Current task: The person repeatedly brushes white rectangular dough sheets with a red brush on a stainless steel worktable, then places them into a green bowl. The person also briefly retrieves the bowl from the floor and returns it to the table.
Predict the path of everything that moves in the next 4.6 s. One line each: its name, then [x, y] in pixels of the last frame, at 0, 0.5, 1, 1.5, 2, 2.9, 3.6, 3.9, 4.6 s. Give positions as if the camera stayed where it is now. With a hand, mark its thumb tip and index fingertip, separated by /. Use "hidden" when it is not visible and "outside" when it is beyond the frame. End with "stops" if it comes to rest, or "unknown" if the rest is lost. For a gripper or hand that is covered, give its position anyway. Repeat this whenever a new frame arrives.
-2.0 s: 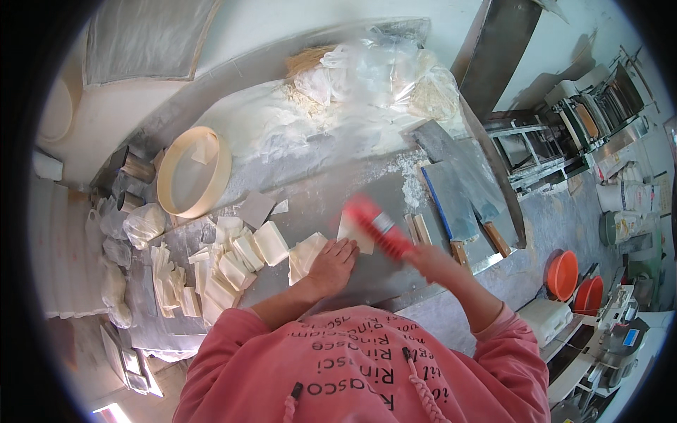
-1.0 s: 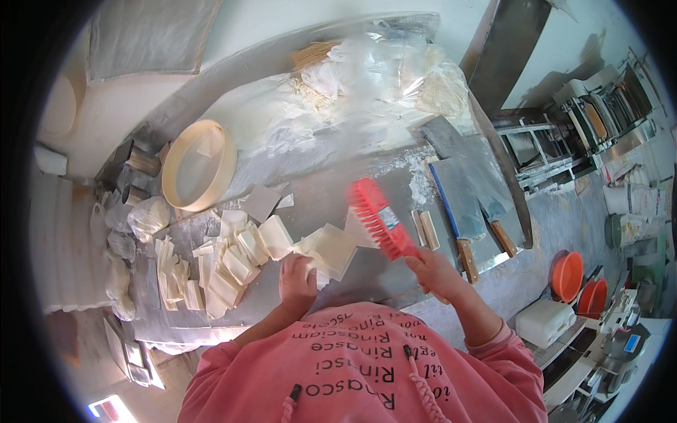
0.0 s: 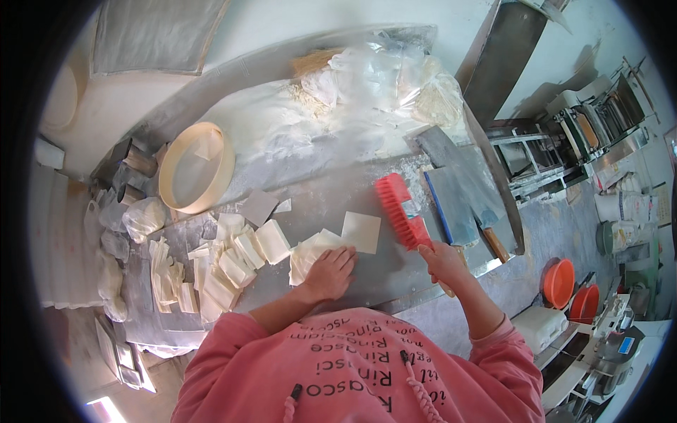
red hand brush: [405, 218] [411, 225] [396, 224] [365, 244] [376, 220] [358, 225] stops
loose pile of dough sheets: [313, 254] [313, 254] [313, 254] [316, 271] [289, 300] [286, 289] stops
white dough sheet: [361, 232] [369, 233] [340, 246] [327, 256] [308, 276] [302, 271] [271, 260] [254, 268] [236, 271]
left hand: [355, 276]/[356, 259] [366, 222]/[358, 218] [330, 252]/[328, 257] [319, 261]/[302, 252] [306, 262]/[304, 247] [321, 268]/[313, 240] [296, 241]/[305, 237] [267, 235]/[278, 233] [261, 239]/[268, 243]
right hand: [412, 254]/[415, 259] [424, 257]/[427, 271] [404, 258]/[403, 264] [394, 274]/[401, 275] [402, 257]/[413, 252] [336, 255]/[342, 252] [330, 227]/[319, 227] [332, 218]/[323, 230] [293, 227]/[275, 230]

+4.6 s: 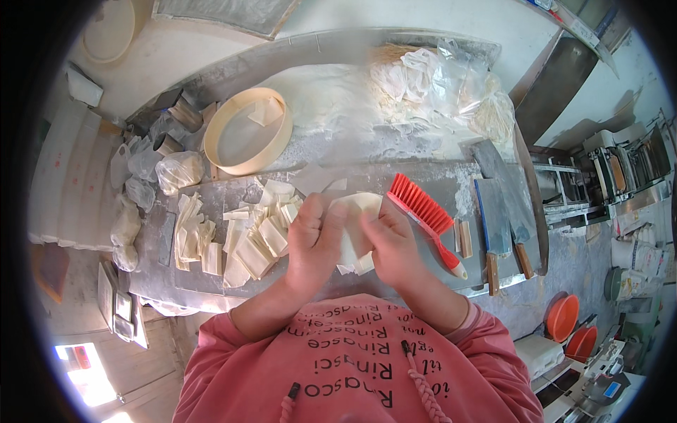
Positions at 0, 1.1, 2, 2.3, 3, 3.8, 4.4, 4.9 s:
white dough sheet: [358, 222] [402, 226] [402, 261] hidden hidden hidden hidden hidden
white dough sheet: hidden [373, 248] [382, 238] [386, 237] [375, 228] [368, 229] [401, 225] [397, 233]
left hand: [339, 206]/[343, 211] [359, 230]/[357, 209] [374, 239]/[371, 219] [358, 224]/[374, 225] [357, 214]/[363, 221] [353, 209]/[353, 216] [351, 213]/[359, 224] [358, 232]/[354, 226]
right hand: [372, 201]/[348, 201] [402, 215]/[393, 215] [405, 241]/[398, 247] [396, 224]/[389, 218] [398, 207]/[391, 205] [383, 208]/[371, 201] [407, 206]/[394, 202] [402, 215]/[390, 217]

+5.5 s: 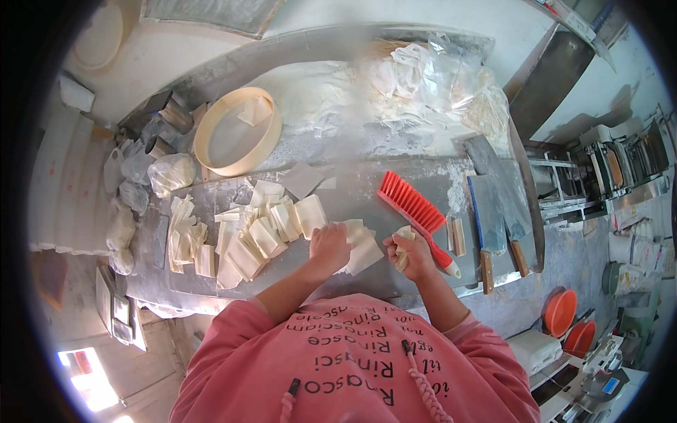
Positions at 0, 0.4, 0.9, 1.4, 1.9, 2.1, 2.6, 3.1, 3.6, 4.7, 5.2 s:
white dough sheet: [362, 251] [362, 251] [373, 250] [361, 227] [360, 230] [357, 230] [359, 238] [356, 236] [359, 240] [276, 327] hidden
left hand: [349, 247]/[343, 239] [352, 246]/[346, 240] [367, 240]/[372, 234] [346, 205]/[358, 214] [329, 206]/[341, 214] [311, 202]/[323, 208] [338, 214]/[347, 221] [330, 212]/[336, 222] [316, 208]/[329, 223] [284, 319]/[291, 317] [292, 298]/[297, 298]
right hand: [394, 235]/[396, 234] [394, 233]/[391, 231] [389, 218]/[367, 228] [378, 212]/[370, 204] [401, 202]/[390, 203] [410, 204]/[399, 209] [384, 205]/[354, 207] [386, 207]/[372, 206] [410, 206]/[392, 205] [360, 250]/[346, 226] [370, 235]/[368, 221]

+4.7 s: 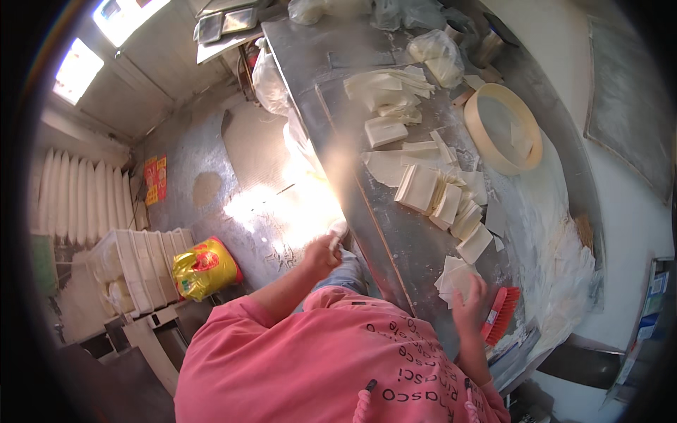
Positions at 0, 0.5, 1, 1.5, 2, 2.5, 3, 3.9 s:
loose pile of dough sheets: [455, 280] [453, 286] [369, 257] [333, 229] [304, 222] [441, 284] [428, 420] outside
left hand: [333, 233]/[340, 240] [351, 229]/[355, 234] [350, 237]/[369, 241] [335, 217]/[337, 213] [309, 203]/[309, 208] [455, 275]/[443, 274] [435, 413]/[432, 410] outside
right hand: [452, 291]/[470, 272] [456, 289]/[467, 282] [389, 260]/[391, 250] [360, 261]/[357, 242] [404, 309]/[407, 301] [374, 359]/[382, 355] [263, 359]/[261, 357] outside

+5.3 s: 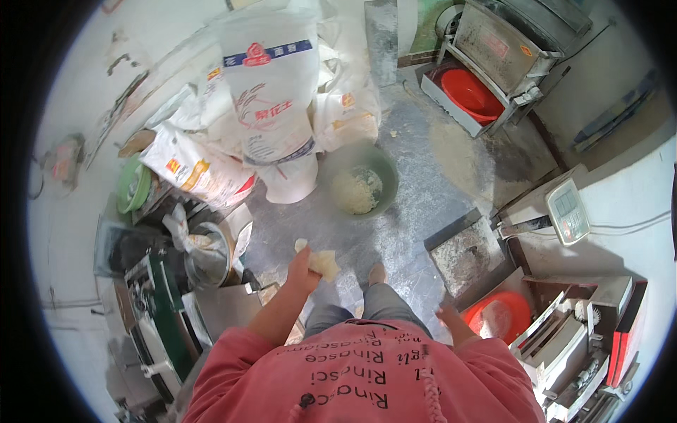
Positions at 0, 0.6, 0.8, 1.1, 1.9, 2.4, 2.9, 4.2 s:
large green bowl: [359, 182] [359, 182] [359, 182] [358, 183] [407, 249] [410, 375] outside outside
left hand: [305, 246]/[314, 248] [294, 263]/[296, 245] [293, 255]/[297, 236] [293, 245]/[298, 227] [421, 260]/[428, 246] [411, 362]/[412, 357] outside unknown
right hand: [435, 309]/[439, 314] [381, 257]/[380, 263] [363, 248]/[363, 253] [367, 224]/[368, 230] [375, 324]/[375, 321] [338, 393]/[343, 389] outside outside

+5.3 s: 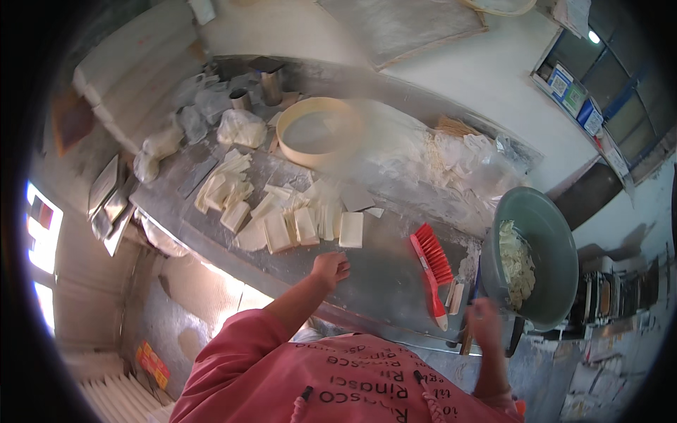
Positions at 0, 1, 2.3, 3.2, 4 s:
red hand brush: [432, 270] [383, 244] [380, 250] [375, 250] [416, 243]
neat stack of dough sheets: [351, 229] [346, 243] [379, 227] [374, 228] [372, 218]
left hand: [343, 255]/[343, 257] [333, 252]/[330, 252] [365, 241]/[373, 227] [355, 237]/[363, 230] [361, 224]/[373, 218]
right hand: [477, 310]/[482, 307] [393, 283]/[395, 286] [410, 282]/[411, 282] [414, 273]/[416, 275] [429, 270]/[425, 275]

